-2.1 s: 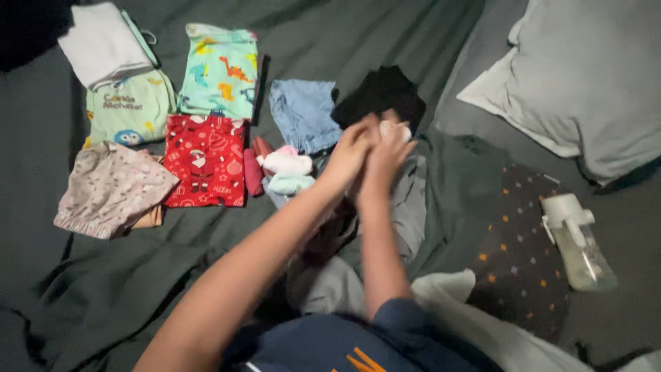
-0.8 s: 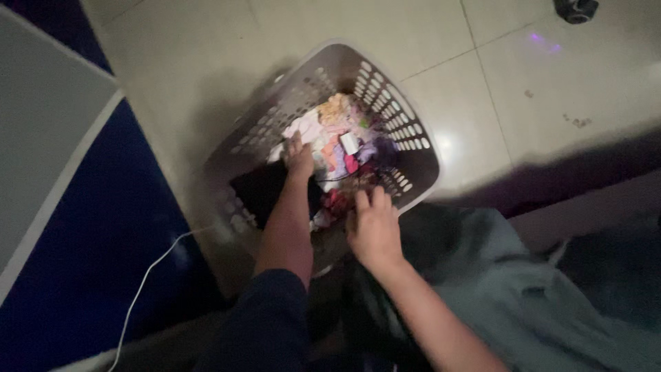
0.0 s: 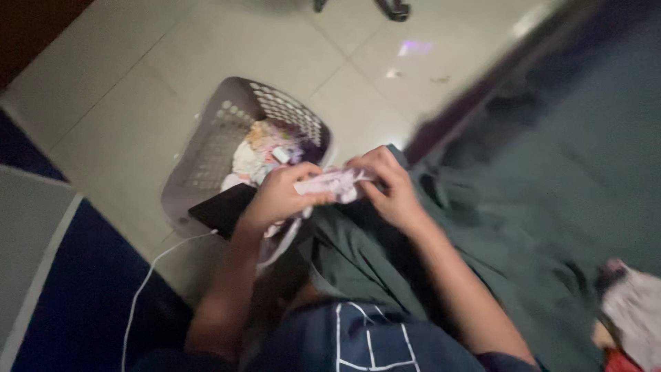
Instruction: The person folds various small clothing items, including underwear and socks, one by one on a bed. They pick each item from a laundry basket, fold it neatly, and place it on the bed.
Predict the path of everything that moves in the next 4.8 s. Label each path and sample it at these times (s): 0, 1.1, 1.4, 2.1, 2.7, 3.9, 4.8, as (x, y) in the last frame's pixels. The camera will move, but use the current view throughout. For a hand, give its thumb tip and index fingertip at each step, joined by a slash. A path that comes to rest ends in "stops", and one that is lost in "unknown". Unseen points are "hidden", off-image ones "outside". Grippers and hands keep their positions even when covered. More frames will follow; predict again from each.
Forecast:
light pink underwear: (333, 185) (481, 231) (478, 203) (529, 211) (558, 244) (523, 189) (514, 212)
left hand: (324, 197)/(318, 180) (418, 184)/(433, 173) (390, 139)/(393, 133) (472, 260)/(474, 262) (482, 303)/(494, 298) (436, 155)/(455, 111) (438, 190)/(426, 176)
right hand: (364, 183)/(353, 167) (571, 254)/(580, 257) (556, 230)/(566, 236) (600, 199)/(600, 178) (624, 193)/(614, 171) (651, 197)/(645, 196) (559, 255)/(573, 251)

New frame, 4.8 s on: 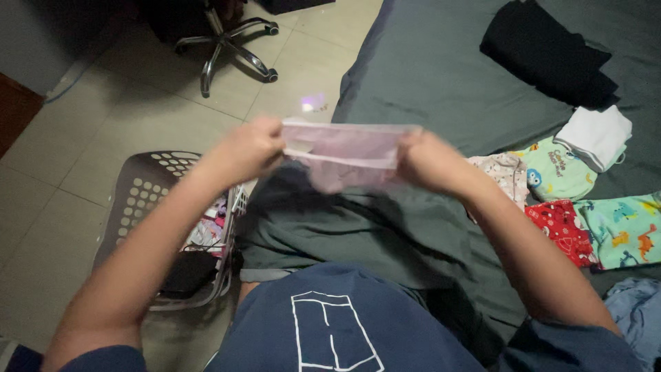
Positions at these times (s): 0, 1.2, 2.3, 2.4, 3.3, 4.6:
light pink underwear: (346, 155) (348, 179) (393, 97) (390, 101) (392, 111) (363, 116)
left hand: (285, 159)/(274, 154) (321, 240)/(324, 230) (340, 109)/(346, 101) (336, 122)/(345, 109) (359, 131)/(366, 125) (385, 154)/(395, 138)
right hand: (395, 174)/(403, 168) (345, 231)/(342, 214) (441, 139)/(437, 133) (430, 153)/(433, 138) (414, 140)/(416, 133) (372, 111)/(381, 109)

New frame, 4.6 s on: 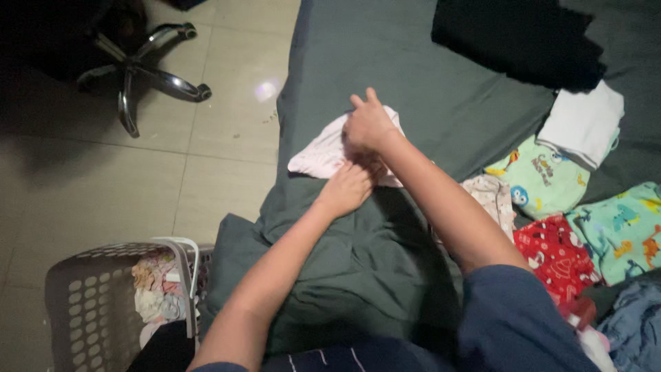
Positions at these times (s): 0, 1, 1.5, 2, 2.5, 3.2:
light pink underwear: (341, 148) (358, 142) (360, 132) (362, 120) (358, 126) (363, 123)
left hand: (372, 190)/(381, 168) (327, 180)/(331, 169) (335, 162)/(337, 156) (326, 138)/(336, 131) (334, 151)/(332, 145) (346, 148)/(345, 140)
right hand: (351, 141)/(361, 135) (377, 183)/(377, 171) (374, 160)/(375, 149) (390, 136)/(391, 132) (375, 163)/(379, 147) (380, 160)/(383, 147)

